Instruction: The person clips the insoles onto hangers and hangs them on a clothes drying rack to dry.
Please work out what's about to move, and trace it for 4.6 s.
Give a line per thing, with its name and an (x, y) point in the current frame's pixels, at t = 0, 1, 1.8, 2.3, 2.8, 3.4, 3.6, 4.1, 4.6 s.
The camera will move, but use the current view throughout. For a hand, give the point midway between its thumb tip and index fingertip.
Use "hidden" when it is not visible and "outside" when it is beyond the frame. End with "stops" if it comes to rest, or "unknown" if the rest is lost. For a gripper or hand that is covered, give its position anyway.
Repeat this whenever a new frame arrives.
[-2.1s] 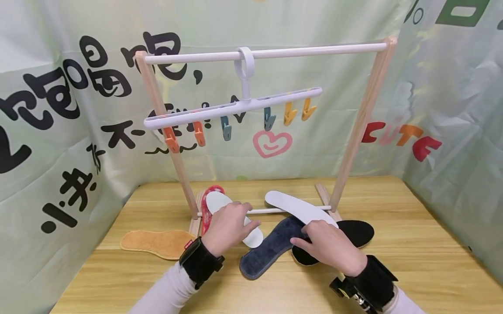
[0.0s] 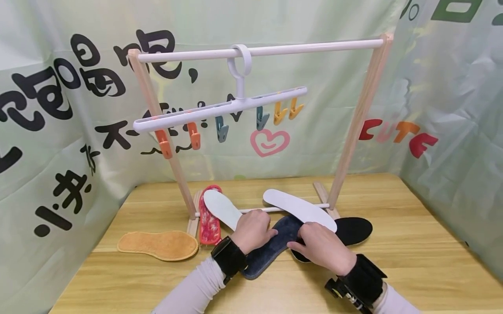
dark blue-gray plush insole: (273, 246) (274, 246) (276, 251) (279, 257) (282, 262) (280, 264) (279, 263) (282, 257) (284, 248)
white insole with blue underside: (300, 208) (300, 208) (300, 208) (300, 208) (300, 208) (300, 208) (303, 210) (314, 221) (316, 248)
left hand: (275, 234) (278, 237) (280, 241) (279, 244) (281, 247) (278, 250) (277, 252) (279, 247) (280, 241)

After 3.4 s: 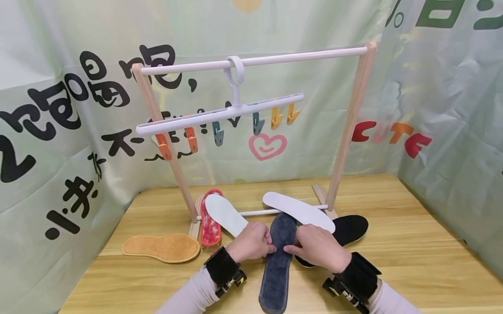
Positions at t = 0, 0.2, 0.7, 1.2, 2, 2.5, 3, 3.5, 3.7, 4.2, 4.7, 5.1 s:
dark blue-gray plush insole: (278, 263) (277, 262) (279, 255) (281, 246) (281, 234) (280, 233) (279, 230) (277, 229) (276, 229) (264, 230) (255, 229) (247, 231)
white insole with blue underside: (299, 209) (300, 210) (306, 217) (296, 233) stops
left hand: (277, 250) (276, 252) (277, 246) (278, 241) (274, 233) (277, 230) (279, 225) (275, 227) (270, 227) (258, 228) (243, 228) (236, 227)
right hand: (300, 253) (299, 254) (300, 250) (300, 240) (295, 224) (294, 222) (293, 220) (292, 221) (291, 222) (279, 222) (270, 221) (262, 223)

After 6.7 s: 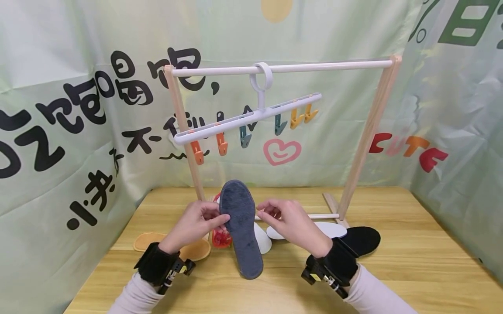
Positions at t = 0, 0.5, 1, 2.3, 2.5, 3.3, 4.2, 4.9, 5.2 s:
dark blue-gray plush insole: (241, 229) (232, 223) (222, 221) (215, 218) (213, 217) (209, 214) (207, 210) stops
left hand: (228, 225) (222, 221) (213, 217) (206, 215) (204, 213) (199, 209) (199, 206) (198, 202) (198, 200)
right hand: (260, 215) (246, 201) (234, 187) (194, 151) (193, 149) (187, 142) (191, 144) stops

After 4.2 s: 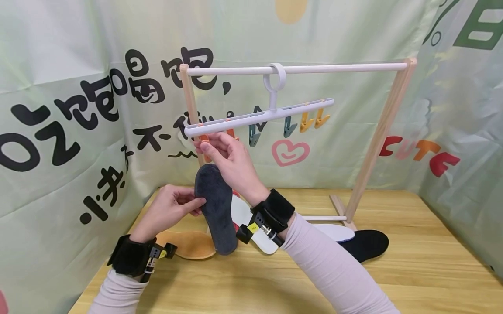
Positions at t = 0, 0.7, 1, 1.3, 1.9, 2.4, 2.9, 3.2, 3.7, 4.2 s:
right hand: (204, 142) (204, 143) (204, 143) (204, 143) (204, 144) (204, 144) (207, 146) (212, 149) (219, 159) (227, 169)

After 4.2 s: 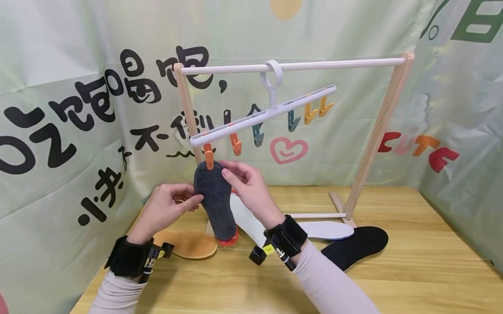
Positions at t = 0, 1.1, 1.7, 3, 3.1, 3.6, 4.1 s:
left hand: (205, 198) (203, 197) (205, 204) (203, 217) (202, 218) (201, 221) (200, 227)
right hand: (224, 168) (225, 187) (215, 206) (211, 245) (211, 246) (211, 251) (213, 258)

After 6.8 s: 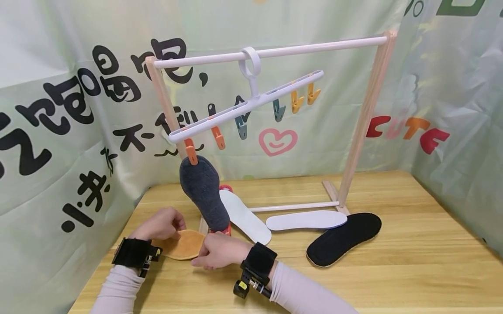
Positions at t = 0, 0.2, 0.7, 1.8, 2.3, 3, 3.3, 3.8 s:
orange insole: (174, 245) (174, 245) (174, 247) (174, 241) (175, 236) (176, 227) (177, 223) (180, 219)
left hand: (183, 236) (181, 237) (181, 239) (177, 232) (178, 227) (178, 219) (178, 215) (179, 210)
right hand: (203, 269) (202, 268) (200, 270) (194, 263) (198, 257) (203, 238) (205, 232) (210, 223)

